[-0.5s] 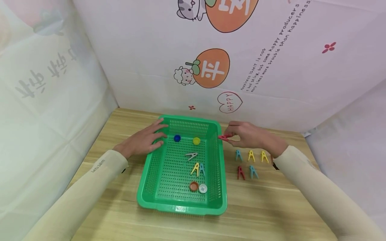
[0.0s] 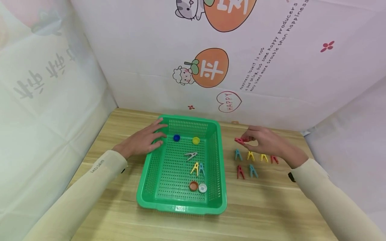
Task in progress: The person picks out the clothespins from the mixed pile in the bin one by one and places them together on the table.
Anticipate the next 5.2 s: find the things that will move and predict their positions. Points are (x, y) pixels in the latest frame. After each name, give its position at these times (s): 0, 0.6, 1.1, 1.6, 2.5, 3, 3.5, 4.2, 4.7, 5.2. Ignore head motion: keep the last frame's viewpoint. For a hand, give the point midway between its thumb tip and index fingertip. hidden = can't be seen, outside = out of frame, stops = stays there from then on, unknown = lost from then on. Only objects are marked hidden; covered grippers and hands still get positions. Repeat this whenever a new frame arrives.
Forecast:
red clothespin: (240, 141) (254, 150) (263, 158) (266, 166) (268, 170) (267, 169) (266, 171) (266, 171) (266, 171) hidden
right hand: (248, 145) (262, 154) (269, 161) (271, 170) (272, 174) (270, 173) (277, 164) (256, 147) (237, 137) (212, 137)

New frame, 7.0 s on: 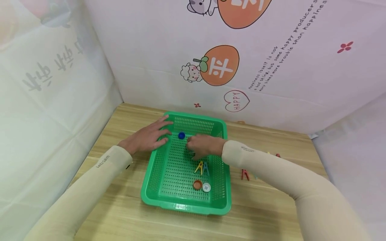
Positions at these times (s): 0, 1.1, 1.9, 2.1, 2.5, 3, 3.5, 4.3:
grayish-white clothespin: (194, 154) (192, 154) (185, 156) (185, 156) (185, 156) (185, 153) (192, 152) (217, 152)
right hand: (196, 157) (197, 157) (192, 159) (194, 161) (194, 162) (193, 157) (201, 154) (225, 157)

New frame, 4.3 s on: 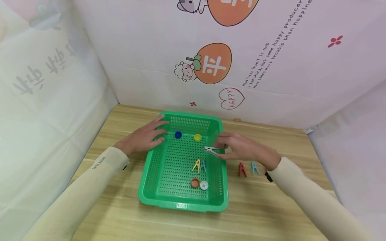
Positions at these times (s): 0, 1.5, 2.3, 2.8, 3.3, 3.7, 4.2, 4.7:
grayish-white clothespin: (212, 150) (276, 164) (281, 169) (280, 168) (280, 173) stops
right hand: (220, 154) (281, 170) (286, 176) (284, 175) (288, 168) (273, 156) (244, 143) (219, 139)

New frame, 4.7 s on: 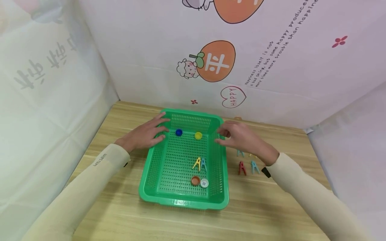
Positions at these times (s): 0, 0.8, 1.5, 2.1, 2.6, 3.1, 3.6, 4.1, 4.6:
yellow clothespin: (197, 163) (197, 163) (197, 166) (195, 169) (185, 162) (185, 157) (183, 156) stops
right hand: (221, 138) (200, 160) (200, 170) (198, 170) (187, 162) (190, 154) (194, 156) (194, 157) (204, 161)

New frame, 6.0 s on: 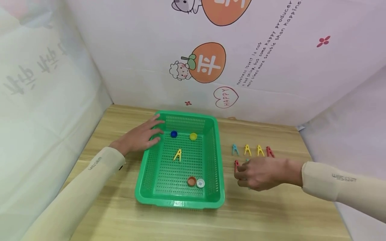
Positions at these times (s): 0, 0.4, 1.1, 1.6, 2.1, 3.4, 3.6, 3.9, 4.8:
right hand: (248, 182) (249, 186) (243, 188) (239, 183) (231, 163) (196, 149) (191, 150) (189, 155) (183, 157)

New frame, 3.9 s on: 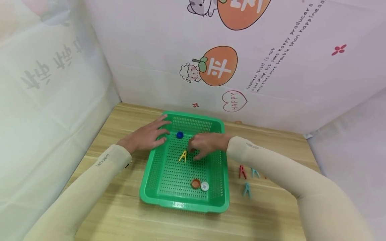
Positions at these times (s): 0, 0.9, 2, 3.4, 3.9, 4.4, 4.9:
yellow clothespin: (183, 156) (184, 156) (202, 141) (263, 168) (263, 182) (260, 186) (260, 186)
right hand: (195, 157) (189, 159) (208, 144) (266, 172) (268, 187) (265, 192) (263, 191)

